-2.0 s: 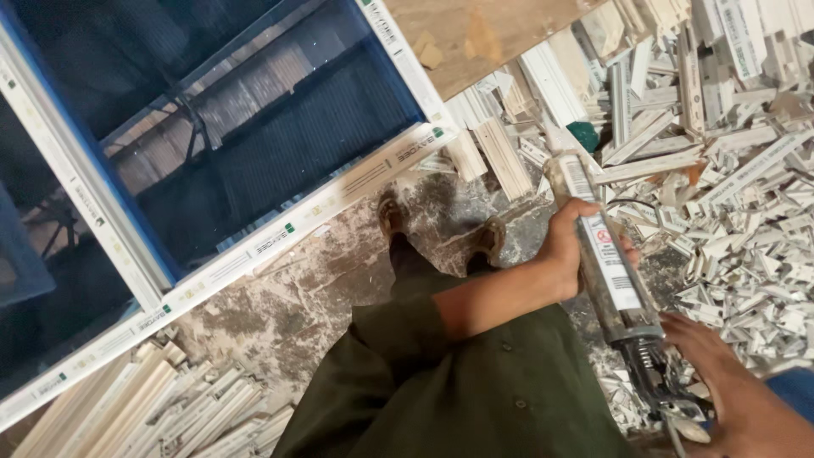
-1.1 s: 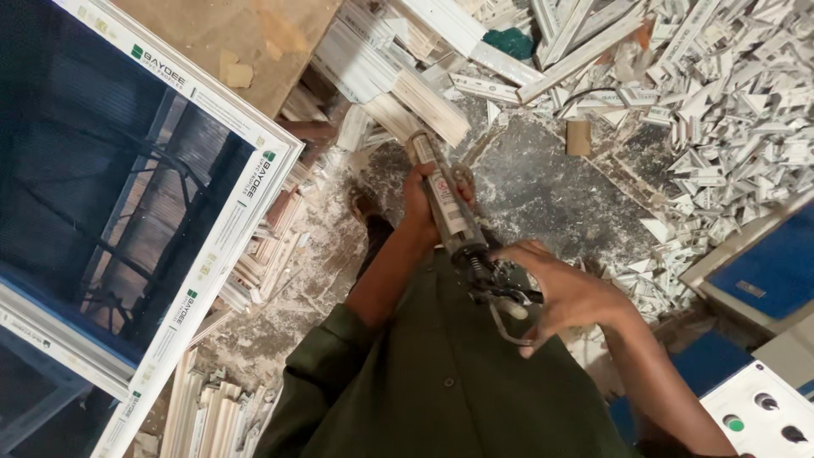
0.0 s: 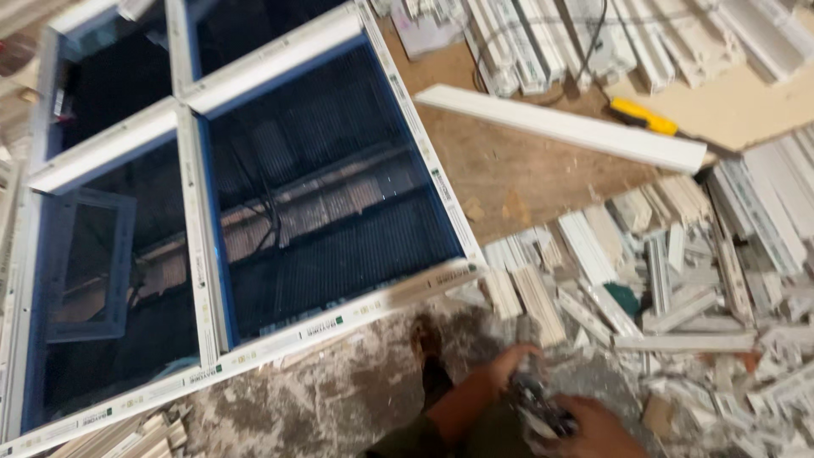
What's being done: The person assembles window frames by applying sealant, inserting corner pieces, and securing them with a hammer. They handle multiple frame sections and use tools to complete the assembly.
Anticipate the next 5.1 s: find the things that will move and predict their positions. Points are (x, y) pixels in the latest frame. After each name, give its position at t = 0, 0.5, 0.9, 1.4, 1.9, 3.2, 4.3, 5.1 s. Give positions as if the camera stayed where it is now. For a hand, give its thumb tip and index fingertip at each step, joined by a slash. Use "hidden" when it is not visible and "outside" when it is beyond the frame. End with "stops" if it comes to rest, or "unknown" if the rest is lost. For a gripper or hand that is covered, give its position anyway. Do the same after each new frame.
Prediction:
caulking gun with sealant tube: (532, 388) (442, 350) (383, 359) (391, 369) (392, 365) (396, 362) (392, 357) (378, 360)
left hand: (537, 340)/(544, 348) (428, 327)/(432, 333) (382, 335)/(389, 341) (380, 335)/(386, 339) (377, 330)/(383, 335) (374, 333)/(381, 339) (372, 333)/(380, 340) (369, 319)/(377, 328)
right hand: (540, 436)/(547, 398) (490, 363)/(478, 333) (443, 290)/(470, 274) (442, 283)/(473, 271) (436, 279)/(468, 270) (463, 280)/(498, 254) (459, 281)/(478, 275) (498, 317)/(527, 308)

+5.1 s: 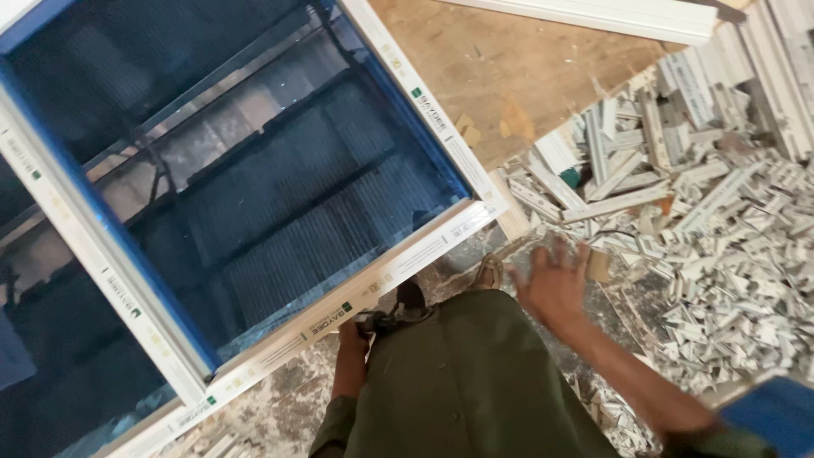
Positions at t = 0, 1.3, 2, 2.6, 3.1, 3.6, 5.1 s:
caulking gun with sealant tube: (374, 322) (407, 314) (431, 318) (449, 320) (442, 320) (440, 316) (454, 309)
left hand: (351, 281)/(361, 286) (412, 283)/(404, 288) (432, 301)/(425, 305) (451, 299)/(445, 303) (454, 300)/(447, 302) (448, 299)/(439, 301) (461, 292)/(452, 295)
right hand: (514, 258)/(541, 240) (596, 257)/(571, 238) (553, 265)/(522, 255) (501, 250)/(482, 247) (482, 245)/(472, 233) (511, 232)/(490, 234) (549, 219)/(519, 213)

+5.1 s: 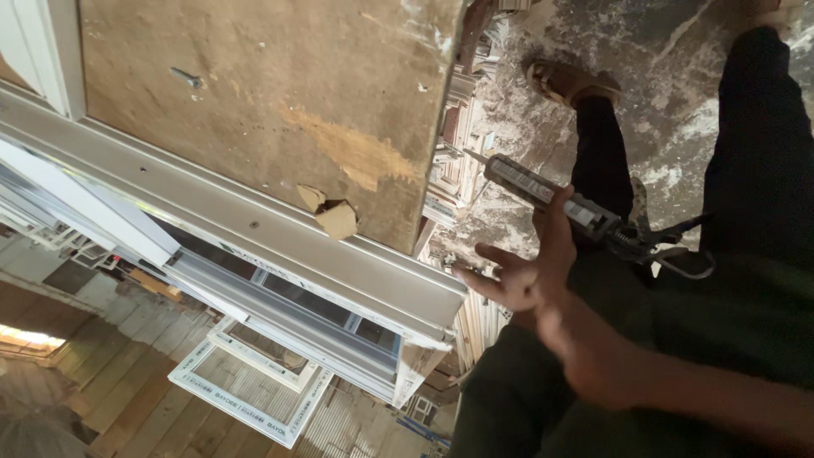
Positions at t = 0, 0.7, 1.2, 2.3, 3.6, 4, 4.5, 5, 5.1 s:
caulking gun with sealant tube: (575, 211) (554, 213) (499, 251) (494, 253) (526, 266) (521, 269) (526, 265) (529, 283) (532, 287)
left hand: (566, 187)/(561, 188) (570, 196)/(570, 188) (506, 219)/(514, 209) (473, 247)/(484, 236) (505, 256)/(514, 240) (503, 255)/(514, 250) (510, 255)/(524, 244) (514, 269)/(535, 271) (514, 273)/(533, 272)
right hand: (559, 294)/(506, 287) (516, 357)/(520, 280) (506, 349)/(496, 323) (506, 310)/(496, 281) (565, 305)/(574, 287) (625, 257)/(586, 248) (605, 259)/(572, 226) (563, 204)/(537, 163) (562, 219)/(534, 179)

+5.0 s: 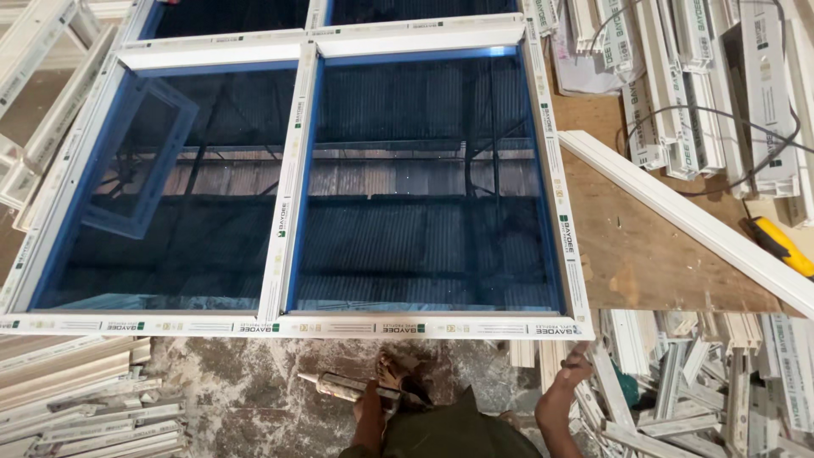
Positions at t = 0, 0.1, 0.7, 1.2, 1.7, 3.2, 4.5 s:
caulking gun with sealant tube: (359, 391) (350, 395) (332, 397) (267, 435) (165, 444) (240, 231) (595, 244)
left hand: (373, 373)/(377, 392) (367, 374)/(373, 392) (346, 370)/(354, 387) (295, 418)/(286, 434) outside/(230, 444) (322, 233)/(353, 231) (563, 269)/(560, 264)
right hand: (568, 369)/(573, 353) (568, 369)/(572, 352) (554, 401)/(551, 382) (524, 401)/(529, 398) (435, 414)/(427, 402) (393, 318)/(383, 272) (573, 394)/(591, 335)

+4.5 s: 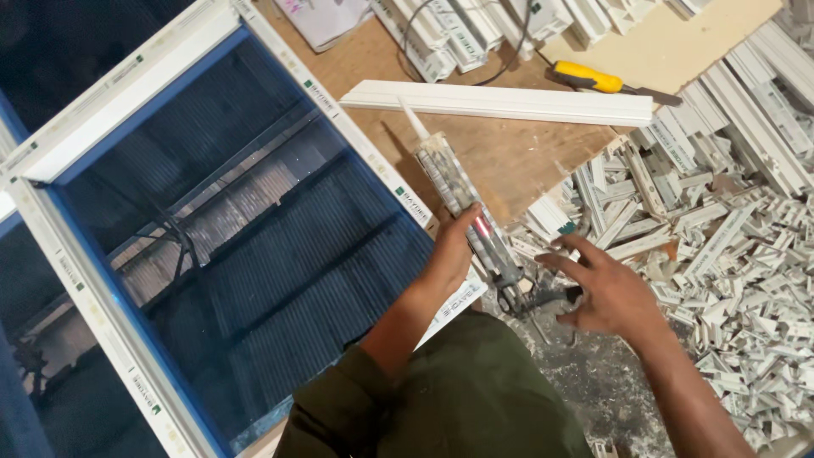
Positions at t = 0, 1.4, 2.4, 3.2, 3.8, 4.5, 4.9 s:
caulking gun with sealant tube: (473, 223) (464, 182) stops
left hand: (474, 210)/(469, 202) (436, 289)/(432, 288) (459, 295)/(448, 295) (465, 300)/(459, 296) (465, 297)/(458, 293) (470, 297)/(463, 294) (471, 317)/(472, 308)
right hand: (561, 324)/(539, 259) (547, 212)/(525, 181) (477, 158)/(479, 147) (444, 178)/(441, 153) (460, 169)/(457, 162) (510, 196)/(495, 200) (504, 257)/(497, 258)

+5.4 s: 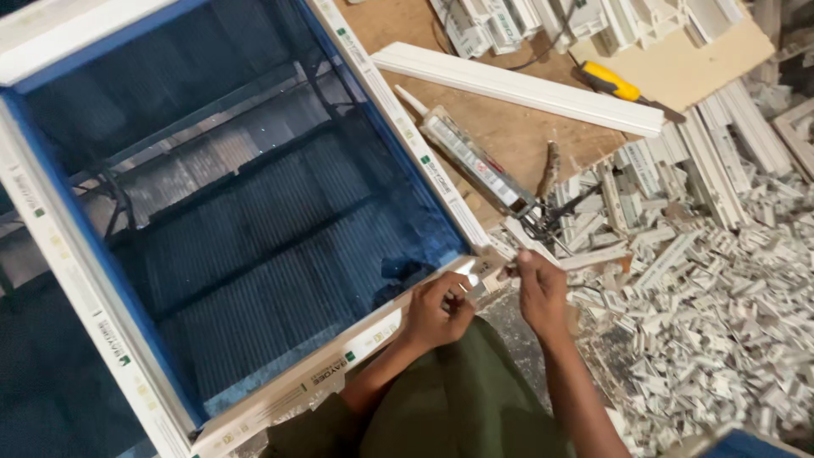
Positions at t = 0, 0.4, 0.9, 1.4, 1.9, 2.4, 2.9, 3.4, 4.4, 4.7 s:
white mitred PVC strip: (519, 87) (519, 87) (521, 93) (557, 128) (248, 403) (271, 400) (279, 391) (274, 390) (262, 365) (294, 361)
left hand: (466, 298)/(468, 286) (471, 292)/(467, 280) (464, 279)/(458, 272) (426, 301)/(421, 291) (391, 362)/(375, 323) (358, 363)/(333, 335) (366, 357)/(340, 325) (387, 341)/(371, 314) (374, 333)/(371, 316) (379, 336)/(374, 322)
right hand: (527, 250)/(512, 265) (563, 140)/(555, 148) (523, 105)/(534, 86) (585, 138)/(604, 110) (389, 333)/(366, 312) (365, 354)/(348, 329) (390, 305)/(388, 305) (397, 330)/(389, 317) (385, 318)/(387, 314) (392, 324)/(398, 316)

